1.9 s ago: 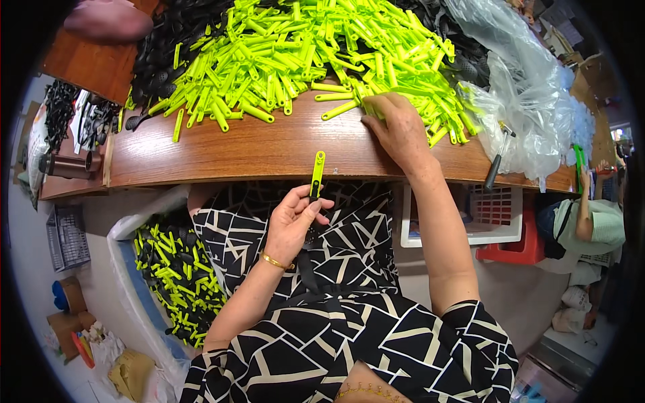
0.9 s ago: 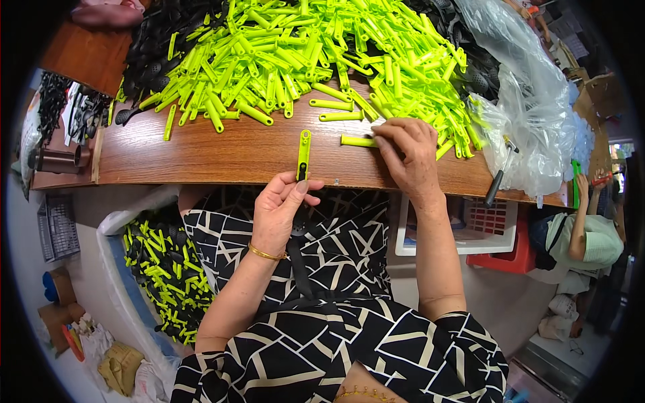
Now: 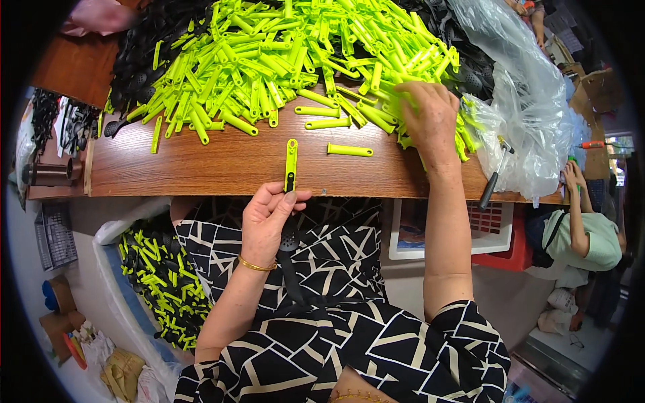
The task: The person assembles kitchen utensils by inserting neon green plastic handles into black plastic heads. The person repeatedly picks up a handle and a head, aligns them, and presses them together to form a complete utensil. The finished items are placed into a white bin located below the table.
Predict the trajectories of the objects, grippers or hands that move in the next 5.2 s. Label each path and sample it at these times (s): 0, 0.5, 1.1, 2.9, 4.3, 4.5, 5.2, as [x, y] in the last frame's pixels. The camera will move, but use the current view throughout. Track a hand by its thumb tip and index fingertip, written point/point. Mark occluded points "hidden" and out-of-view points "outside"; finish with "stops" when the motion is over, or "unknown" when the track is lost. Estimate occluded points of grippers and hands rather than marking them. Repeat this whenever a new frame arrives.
neon green handle half: hidden hidden [406, 60] [309, 163] hidden hidden hidden
neon green handle half: hidden hidden hidden hidden [353, 124] [350, 150] [341, 149]
left hand: [292, 194]/[294, 185] [291, 193]/[293, 180] [292, 191]/[293, 179] [308, 191]/[313, 179] [158, 85]/[145, 60] [284, 9]/outside [265, 14]/outside
right hand: [407, 102]/[402, 89] [417, 97]/[416, 84] [405, 66]/[404, 62] [306, 171]/[302, 135] [356, 131]/[357, 116] [350, 155]/[355, 140] [343, 157]/[348, 144]

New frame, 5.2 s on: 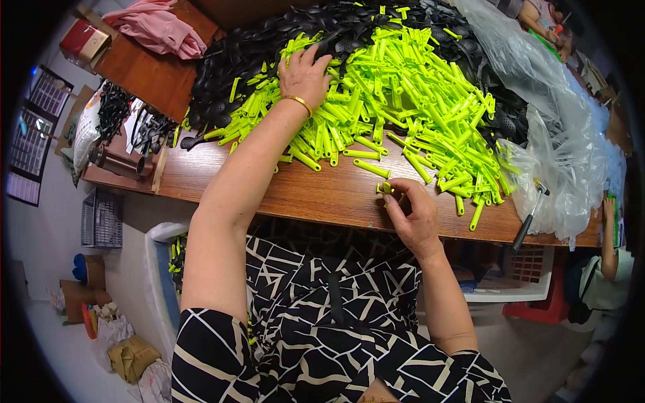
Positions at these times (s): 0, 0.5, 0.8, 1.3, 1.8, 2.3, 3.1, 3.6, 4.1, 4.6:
neon green handle half: [386, 190] [388, 194] [386, 191] [392, 190] [400, 188] [401, 189] [404, 192] [405, 189] [409, 191] [402, 198]
black slotted spoon head: hidden hidden hidden [318, 159] [368, 212] [376, 214] [384, 211] [386, 207] [389, 206] [377, 227]
left hand: [326, 68]/[328, 51] [298, 106]/[302, 92] [321, 139]/[323, 118] [321, 142]/[325, 131] [370, 217]/[374, 205] [383, 221]/[383, 206] [384, 215]/[391, 207] [390, 210]/[397, 203] [390, 211]/[397, 205] [388, 220]/[391, 221]
right hand: [388, 198]/[392, 186] [389, 198]/[393, 186] [388, 194]/[393, 176] [391, 194]/[398, 174] [399, 189]/[409, 170] [395, 197]/[407, 172] [399, 203]/[407, 186] [402, 199]/[405, 185] [407, 197]/[412, 187] [392, 215]/[394, 203]

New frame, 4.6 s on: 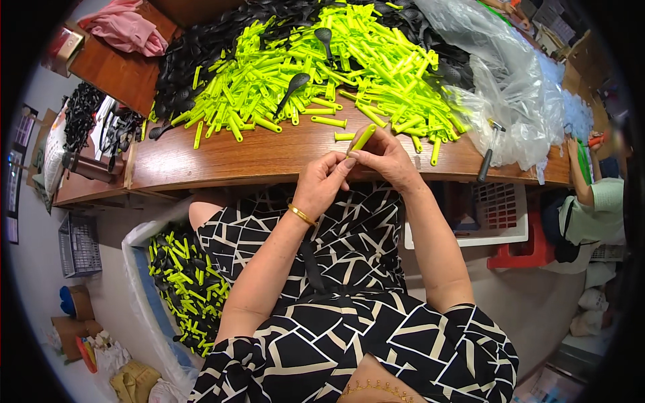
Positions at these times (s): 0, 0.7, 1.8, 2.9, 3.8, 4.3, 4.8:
neon green handle half: [361, 140] [351, 153] [330, 158] [329, 151] [316, 103] [313, 111] [315, 102]
black slotted spoon head: [342, 170] [328, 201] [329, 195] [326, 201] [316, 147] [306, 155] [306, 146]
left hand: [352, 162]/[355, 165] [335, 185]/[351, 178] [334, 187]/[344, 188] [330, 175]/[335, 172] [319, 119]/[325, 114] [313, 129]/[320, 124] [311, 122]/[315, 117]
right hand: [354, 154]/[354, 144] [343, 158]/[343, 155] [326, 171]/[324, 149] [352, 123]/[352, 115] [347, 79]/[342, 81] [356, 89]/[357, 76] [360, 71]/[362, 65]

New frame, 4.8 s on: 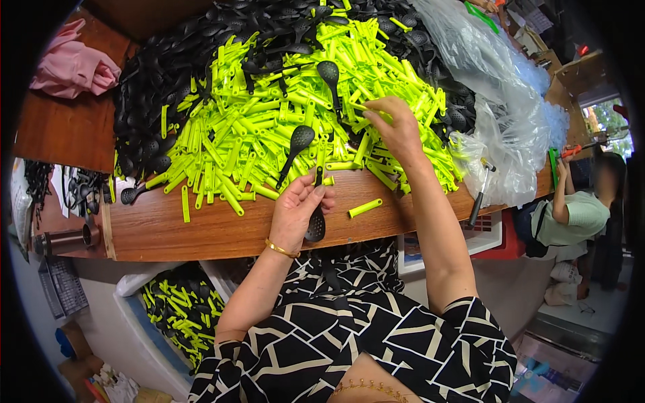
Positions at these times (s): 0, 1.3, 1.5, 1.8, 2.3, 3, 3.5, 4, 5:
neon green handle half: [321, 161] hidden hidden hidden hidden hidden hidden [250, 283] [200, 295]
black slotted spoon head: [316, 216] [297, 278] [299, 279] [302, 280] [308, 282] [296, 261] [283, 291] [270, 320] [234, 315]
neon green handle half: [363, 108] [299, 244] [301, 233] [300, 233] [315, 255] [290, 232] [241, 280] [254, 283] [201, 293]
left hand: [320, 189]/[321, 177] [297, 261]/[301, 257] [303, 253]/[311, 259] [303, 252]/[311, 258] [304, 277]/[316, 270] [297, 255]/[300, 247] [250, 295]/[266, 287] [247, 296]/[273, 298] [212, 306]/[219, 296]
right hand: [368, 117]/[370, 109] [300, 242]/[296, 220] [299, 230]/[292, 205] [299, 232]/[292, 204] [321, 253]/[311, 244] [284, 240]/[273, 211] [238, 289]/[220, 263] [261, 291]/[246, 261] [285, 260]/[271, 239]

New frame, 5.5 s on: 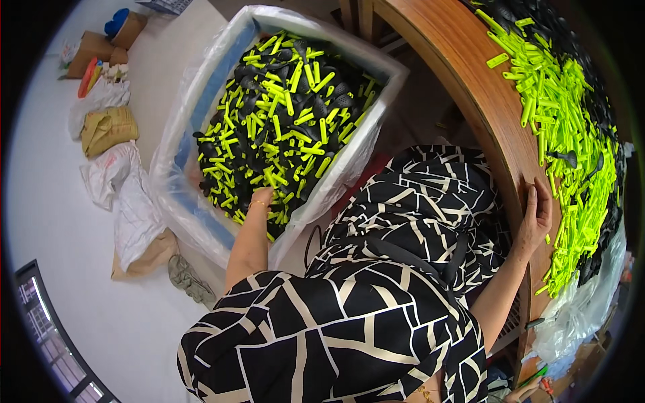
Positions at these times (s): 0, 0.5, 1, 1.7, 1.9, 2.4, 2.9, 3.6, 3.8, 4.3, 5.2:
white plastic-lined bin of utensils: [274, 131] [274, 131] [274, 131] [274, 131] [274, 131] [271, 121] [268, 122] [265, 118] [268, 114] [271, 112] [273, 101]
left hand: [270, 187]/[271, 190] [272, 118]/[250, 119] [286, 178]/[280, 184] [385, 66]/[376, 65] [431, 43]/[430, 40] [353, 148]/[344, 135] [347, 158]/[340, 136] [298, 240]/[300, 222] [292, 242]/[294, 225] [302, 230]/[296, 227] [306, 217]/[302, 215]
right hand: [533, 189]/[535, 179] [533, 188]/[535, 179] [527, 194]/[528, 186] [527, 184]/[527, 175] [513, 181]/[517, 170] [499, 188]/[507, 174] [399, 99]/[404, 88] [371, 98]/[376, 108] [362, 99]/[369, 106] [348, 85]/[361, 94] [339, 78]/[347, 76]

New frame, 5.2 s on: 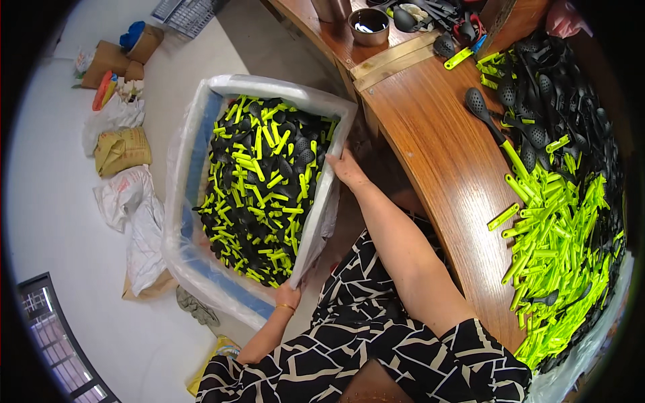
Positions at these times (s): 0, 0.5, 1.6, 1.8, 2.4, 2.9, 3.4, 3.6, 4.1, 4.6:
white plastic-lined bin of utensils: [257, 191] [253, 196] [353, 327] stops
bronze metal thermos cup: [369, 27] [369, 27] [298, 16] [286, 9] [172, 105] hidden outside outside outside outside
left hand: [299, 282]/[296, 278] [305, 287]/[287, 274] [329, 21]/[292, 7] [317, 16]/[282, 3] [264, 377]/outside unknown
right hand: [324, 155]/[337, 143] [360, 62]/[394, 27] [535, 307]/[557, 300] [573, 250]/[598, 242] [615, 258]/[624, 242] [578, 230]/[588, 220] [549, 295]/[557, 285] [488, 306]/[505, 287] [527, 283]/[532, 271] [528, 280]/[533, 269]

